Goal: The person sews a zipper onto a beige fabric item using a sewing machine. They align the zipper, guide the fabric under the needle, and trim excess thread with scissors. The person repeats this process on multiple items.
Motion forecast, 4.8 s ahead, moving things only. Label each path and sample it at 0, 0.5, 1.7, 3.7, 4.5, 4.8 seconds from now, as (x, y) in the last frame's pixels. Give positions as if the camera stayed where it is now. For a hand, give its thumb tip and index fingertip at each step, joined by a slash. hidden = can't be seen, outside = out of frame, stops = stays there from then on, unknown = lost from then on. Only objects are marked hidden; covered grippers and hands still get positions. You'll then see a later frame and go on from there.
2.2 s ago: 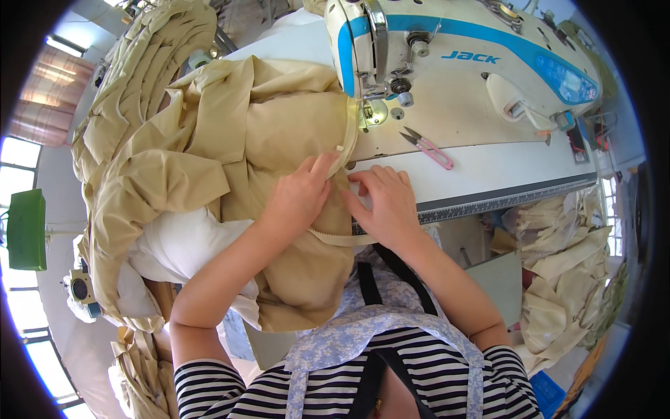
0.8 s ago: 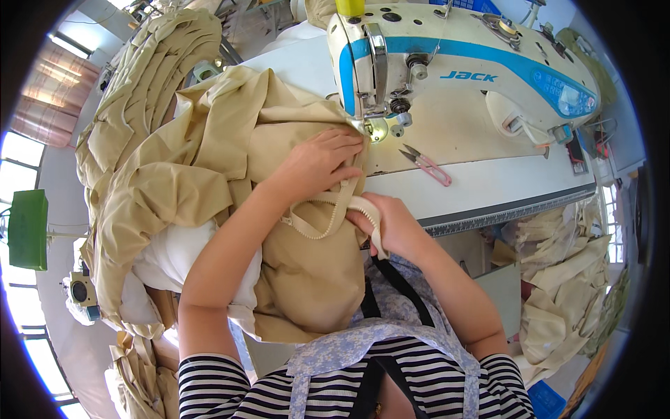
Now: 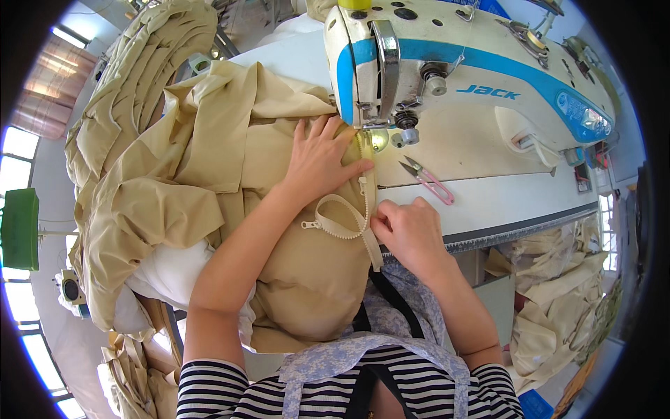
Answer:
left hand: (370, 165)/(353, 127) (371, 158)/(348, 128) (330, 221)/(349, 209) (354, 175)/(351, 156) (351, 214)/(345, 210) (349, 217)/(368, 193)
right hand: (374, 219)/(385, 223) (378, 211)/(387, 214) (363, 273)/(382, 273) (373, 239)/(372, 222) (364, 240)/(376, 235) (369, 263)/(372, 244)

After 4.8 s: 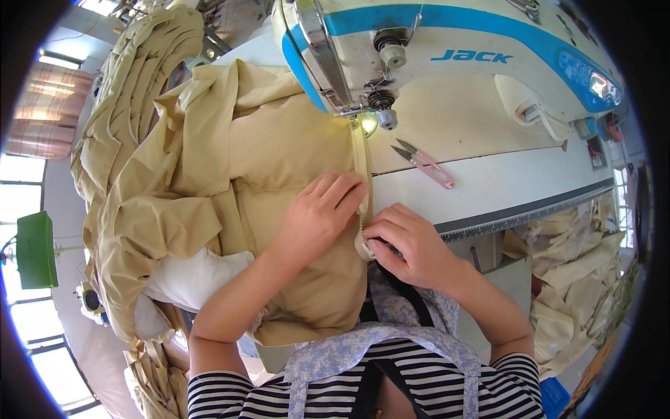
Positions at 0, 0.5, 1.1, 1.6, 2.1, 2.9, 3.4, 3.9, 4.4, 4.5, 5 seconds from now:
beige padded garment: (241, 194) (242, 191) (237, 189) (235, 190) (238, 191) (237, 188) (238, 180) (236, 174) (233, 173) (232, 176) (229, 183)
beige zipper: (363, 209) (337, 199) (323, 201) (328, 199) (361, 206) (370, 196) (367, 190) (368, 185) (374, 183) (376, 185) (373, 177)
left hand: (347, 208)/(363, 183) (320, 191)/(339, 176) (317, 182)/(327, 163) (329, 179)/(335, 161) (343, 208)/(356, 189) (353, 194)/(358, 186) (346, 173)/(354, 159) (348, 162)/(355, 151) (349, 155)/(354, 141) (348, 159)/(347, 146) (350, 145)/(342, 144)
right hand: (370, 255)/(371, 236) (360, 241)/(351, 212) (396, 204)/(383, 183) (369, 248)/(365, 240) (374, 254)/(370, 247) (372, 242)/(372, 235) (380, 228)/(374, 222) (379, 219)/(369, 208) (381, 196)/(370, 187) (382, 198)/(373, 187) (372, 196)/(381, 195)

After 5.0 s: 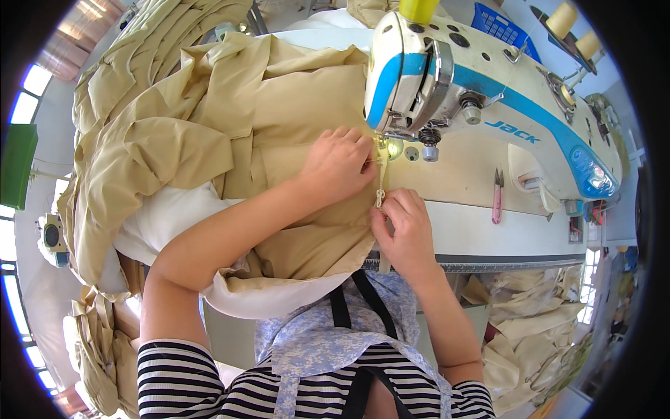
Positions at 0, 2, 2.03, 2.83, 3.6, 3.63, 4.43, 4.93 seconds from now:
beige padded garment: (241, 157) (238, 160) (237, 158) (242, 168) (258, 155) (258, 155) (265, 145) (253, 139)
beige zipper: (380, 196) (381, 191) (382, 190) (393, 215) (391, 214) (391, 220) (380, 209) (385, 208)
left hand: (366, 160)/(359, 157) (369, 139)/(358, 141) (369, 140)/(358, 142) (296, 208)/(293, 167) (357, 220)/(375, 206) (358, 218)/(376, 204) (357, 202)/(377, 191) (366, 202)/(378, 188)
right hand: (375, 212)/(384, 214) (375, 211)/(384, 215) (375, 211)/(384, 215) (337, 290)/(337, 281) (382, 255)/(399, 251) (382, 258)/(397, 255) (373, 270)/(376, 263) (376, 269)/(379, 263)

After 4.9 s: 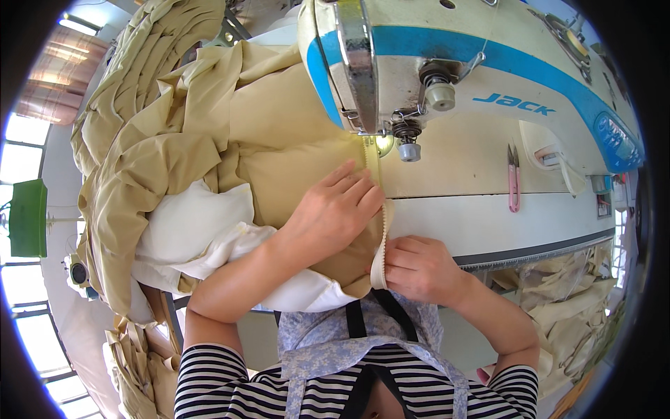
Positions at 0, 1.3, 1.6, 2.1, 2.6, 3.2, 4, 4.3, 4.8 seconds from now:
beige padded garment: (230, 162) (238, 158) (237, 152) (227, 146) (231, 142) (234, 141) (193, 140) (188, 188) (217, 181)
beige zipper: (384, 209) (345, 218) (372, 218) (374, 209) (370, 211) (377, 209) (369, 205) (367, 190) (375, 223)
left hand: (363, 206)/(373, 190) (337, 194)/(358, 164) (355, 209)/(376, 188) (360, 197)/(366, 183) (358, 219)/(369, 194) (357, 209)/(370, 190) (261, 167)/(251, 144) (297, 336)/(276, 331) (137, 296)/(132, 295)
right hand: (383, 276)/(384, 271) (368, 290)/(362, 284) (365, 293)/(364, 287) (366, 279)/(363, 274) (369, 262)/(366, 255) (374, 260)/(367, 253) (371, 208)/(365, 192) (321, 315)/(308, 289) (324, 326)/(305, 321)

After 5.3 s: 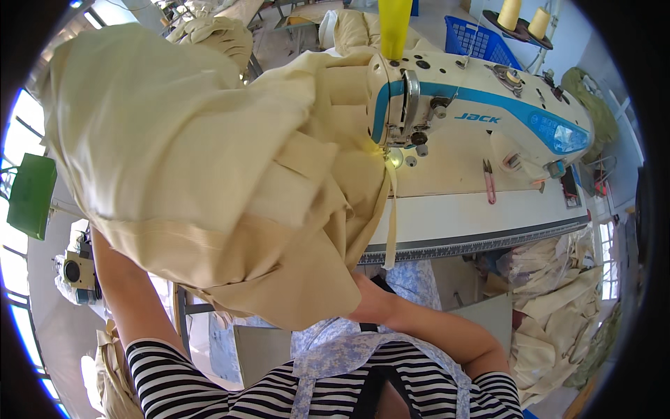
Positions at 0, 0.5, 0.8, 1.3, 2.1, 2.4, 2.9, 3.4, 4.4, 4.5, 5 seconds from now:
beige padded garment: (230, 173) (283, 142) (288, 182) (290, 188) (298, 182) (300, 173) (291, 171) (304, 172) (290, 174) stops
beige zipper: (393, 215) (391, 220) (393, 193) (396, 192) (370, 227) (388, 221) (383, 217) (363, 212) (390, 219) (391, 217) (390, 211)
left hand: (124, 215)/(126, 213) (326, 211)/(340, 199) (344, 220)/(336, 183) (388, 240)/(395, 216) (362, 200)/(380, 180) (372, 218)/(386, 208) (369, 216)/(381, 205) (359, 184)/(367, 184) (374, 216)/(386, 203) (376, 216)/(388, 200) (373, 186)/(387, 171)
right hand: (325, 307)/(316, 294) (328, 296)/(326, 293) (380, 310)/(375, 307) (392, 271)/(382, 277) (389, 257)/(382, 244) (391, 264)/(385, 253) (405, 150)/(404, 142) (386, 229)/(383, 219) (396, 270)/(386, 263) (397, 269)/(385, 261) (397, 245)/(396, 237)

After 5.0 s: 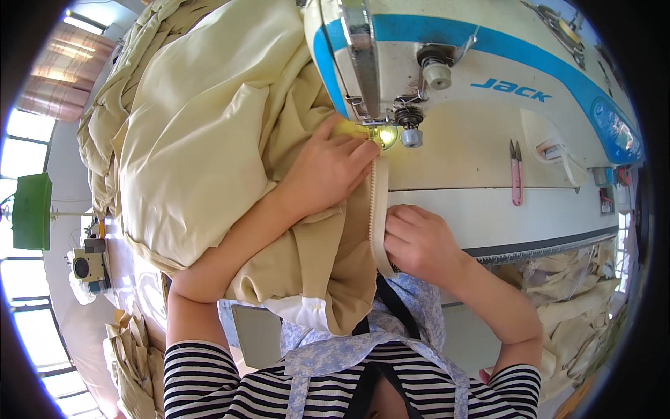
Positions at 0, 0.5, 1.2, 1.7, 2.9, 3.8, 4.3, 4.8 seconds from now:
beige padded garment: (246, 162) (257, 161) (247, 157) (254, 150) (242, 189) (252, 193) stops
beige zipper: (379, 204) (375, 216) (382, 201) (373, 202) (391, 212) (394, 218) (369, 236) (381, 236)
left hand: (360, 169)/(377, 150) (353, 212)/(366, 201) (358, 187)/(372, 173) (355, 188)/(367, 181) (297, 349)/(298, 335) (337, 242)/(349, 225) (342, 238)/(375, 220) (348, 234)/(362, 227)
right hand: (387, 248)/(385, 240) (381, 278)/(381, 271) (389, 257)/(381, 244) (382, 261)/(377, 254) (330, 319)/(310, 303) (385, 272)/(385, 267) (389, 274)/(376, 263) (361, 284)/(384, 273)

